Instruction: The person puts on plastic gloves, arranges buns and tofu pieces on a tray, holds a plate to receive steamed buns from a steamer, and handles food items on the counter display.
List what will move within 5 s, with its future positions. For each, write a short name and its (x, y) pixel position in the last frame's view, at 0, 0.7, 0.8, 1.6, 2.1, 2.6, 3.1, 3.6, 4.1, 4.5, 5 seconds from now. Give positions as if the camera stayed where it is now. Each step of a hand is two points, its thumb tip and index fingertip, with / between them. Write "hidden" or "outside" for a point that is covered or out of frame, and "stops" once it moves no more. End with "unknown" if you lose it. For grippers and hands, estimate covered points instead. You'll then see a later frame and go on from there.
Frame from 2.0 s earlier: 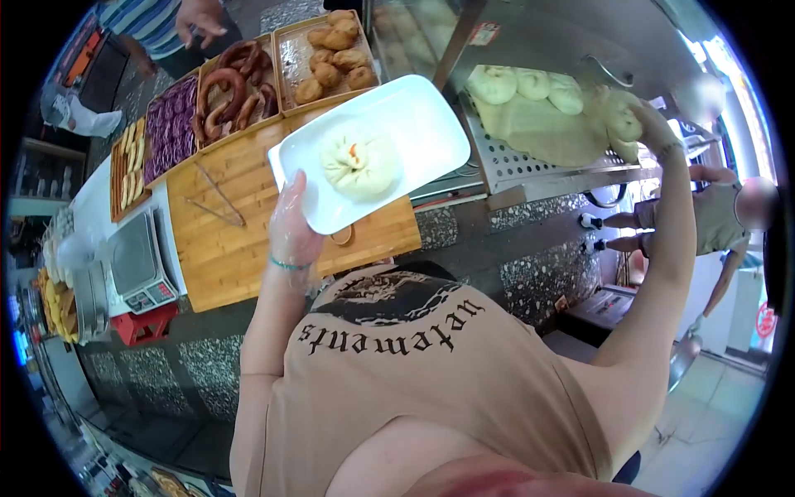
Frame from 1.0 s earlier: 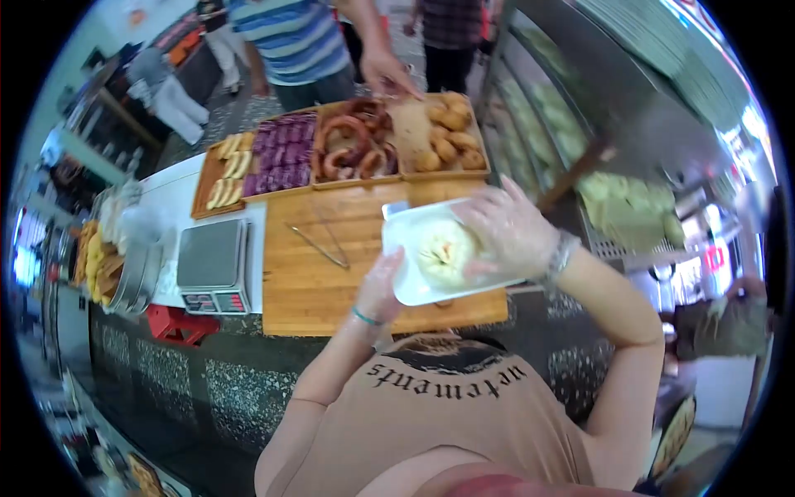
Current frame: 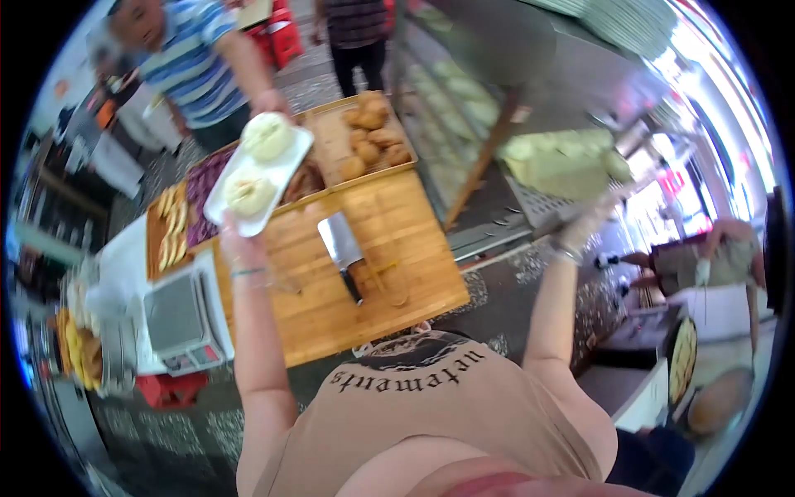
white rectangular plate: (258, 175) (240, 110) hidden hidden hidden hidden hidden hidden hidden hidden hidden
white steamed bun with orange dot: (248, 193) (227, 117) hidden hidden hidden hidden hidden hidden hidden hidden hidden
plain white steamed bun: (267, 137) (251, 88) hidden hidden hidden hidden hidden hidden hidden hidden hidden
left hand: (226, 207)/(237, 192) (237, 202)/(239, 198) (280, 273)/(272, 262) (184, 481)/(181, 476) (121, 439)/(117, 434) (104, 426)/(103, 421) (87, 405)/(87, 399) (84, 399)/(84, 394) (78, 394)/(80, 392) (83, 390)/(81, 382) (87, 387)/(92, 383)
right hand: (604, 197)/(613, 194) (573, 170)/(594, 147) (558, 186)/(582, 143) (139, 461)/(114, 445) (102, 398)/(104, 396) (93, 402)/(96, 402) (85, 395)/(86, 394) (81, 394)/(84, 394) (82, 397)/(81, 393) (91, 389)/(96, 391) (99, 372)/(100, 371)

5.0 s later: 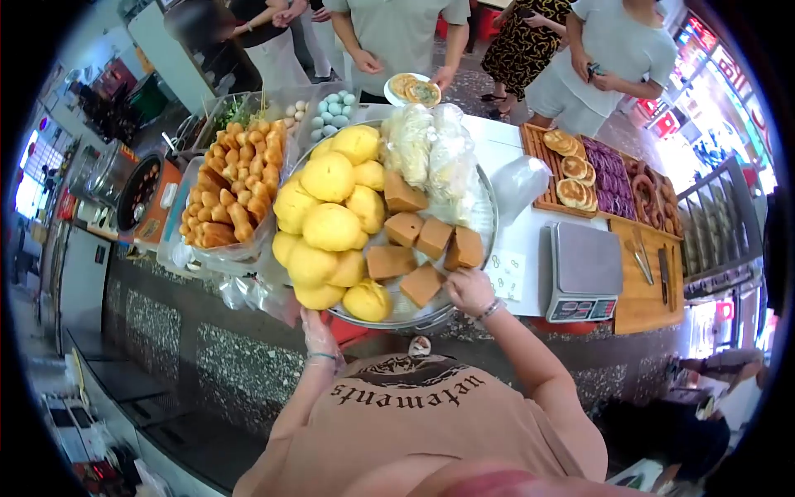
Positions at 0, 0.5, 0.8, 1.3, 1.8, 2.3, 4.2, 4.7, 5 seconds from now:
left hand: (309, 304)/(309, 295) (343, 310)/(323, 296) (343, 313)/(324, 296) (340, 302)/(322, 292) (331, 298)/(312, 289) (330, 297)/(316, 290) (328, 298)/(317, 292) (421, 249)/(409, 233) (440, 249)/(435, 231)
right hand: (447, 289)/(452, 288) (473, 266)/(478, 278) (421, 161)/(417, 185) (495, 235)/(500, 240) (473, 217)/(476, 223) (469, 220)/(474, 227) (473, 216)/(475, 224) (466, 223)/(466, 228) (467, 224)/(465, 227)

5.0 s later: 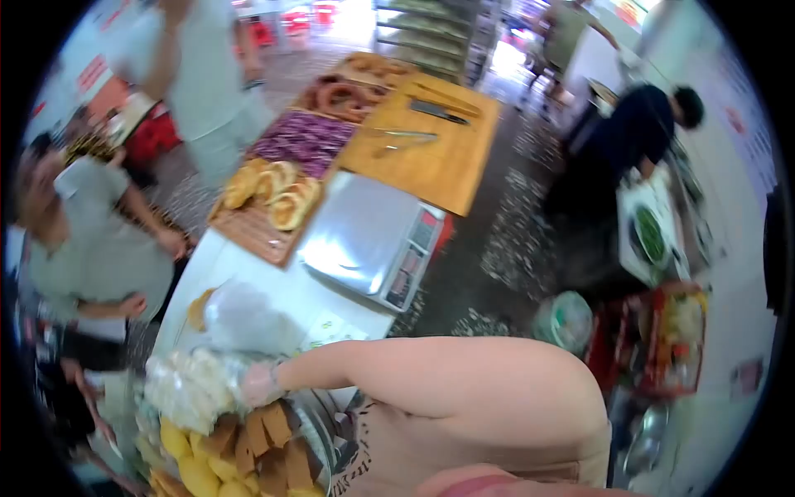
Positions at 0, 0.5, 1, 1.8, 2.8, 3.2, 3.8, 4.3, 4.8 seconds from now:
left hand: (264, 456)/(250, 445) outside outside outside unknown
right hand: (254, 403)/(259, 399) (248, 402)/(254, 394) (257, 411)/(264, 404) (247, 396)/(256, 390) (250, 400)/(260, 397) (251, 399)/(259, 395) (249, 398)/(257, 392) (265, 423)/(257, 419) outside

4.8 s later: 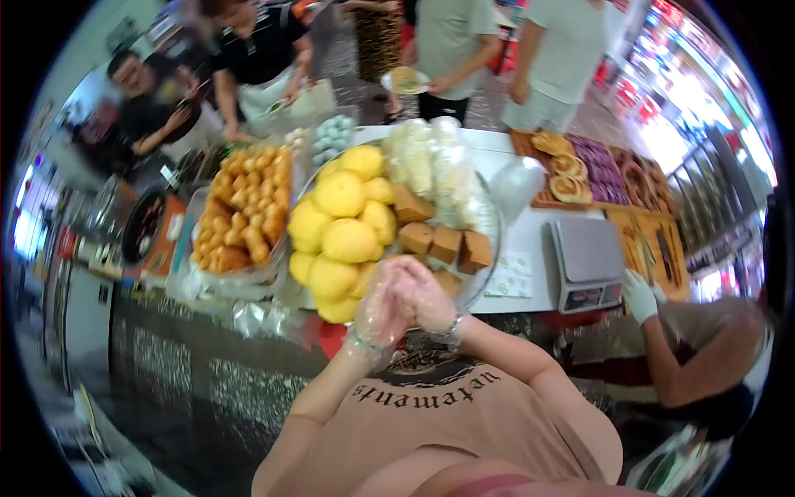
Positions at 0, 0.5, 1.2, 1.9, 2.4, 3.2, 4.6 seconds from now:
left hand: (381, 265)/(403, 271) (359, 266)/(390, 244) (312, 265)/(334, 236) (361, 281)/(366, 254) (313, 102)/(308, 76) (435, 213)/(447, 181) (398, 333)/(393, 331)
right hand: (394, 284)/(387, 268) (419, 267)/(374, 269) (354, 347)/(341, 329) (371, 358)/(377, 355) (418, 313)/(419, 325) (444, 297)/(434, 283) (409, 339)/(407, 336)

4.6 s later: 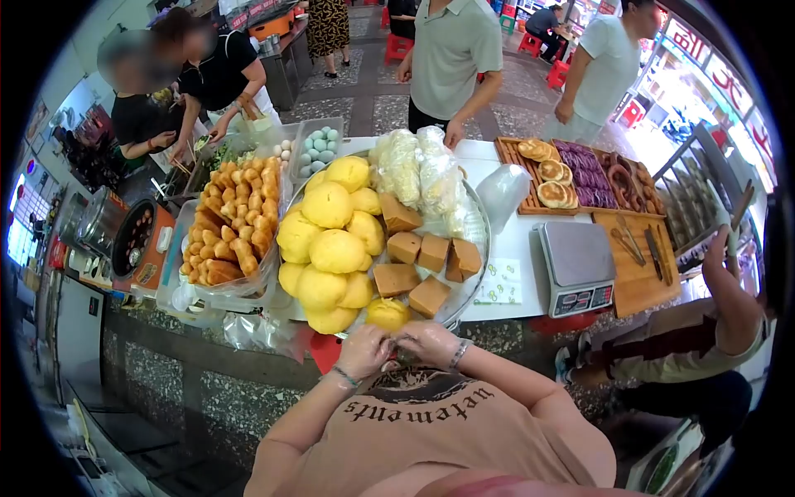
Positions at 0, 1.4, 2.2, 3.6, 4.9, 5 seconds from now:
left hand: (388, 342)/(383, 340) (381, 333)/(374, 337) (380, 334)/(374, 338) (369, 320)/(371, 326) (387, 325)/(380, 331) (387, 326)/(381, 331)
right hand: (400, 347)/(398, 345) (406, 335)/(415, 337) (463, 284)/(462, 278) (634, 212)/(640, 194) (407, 329)/(413, 330) (405, 332)/(412, 333)

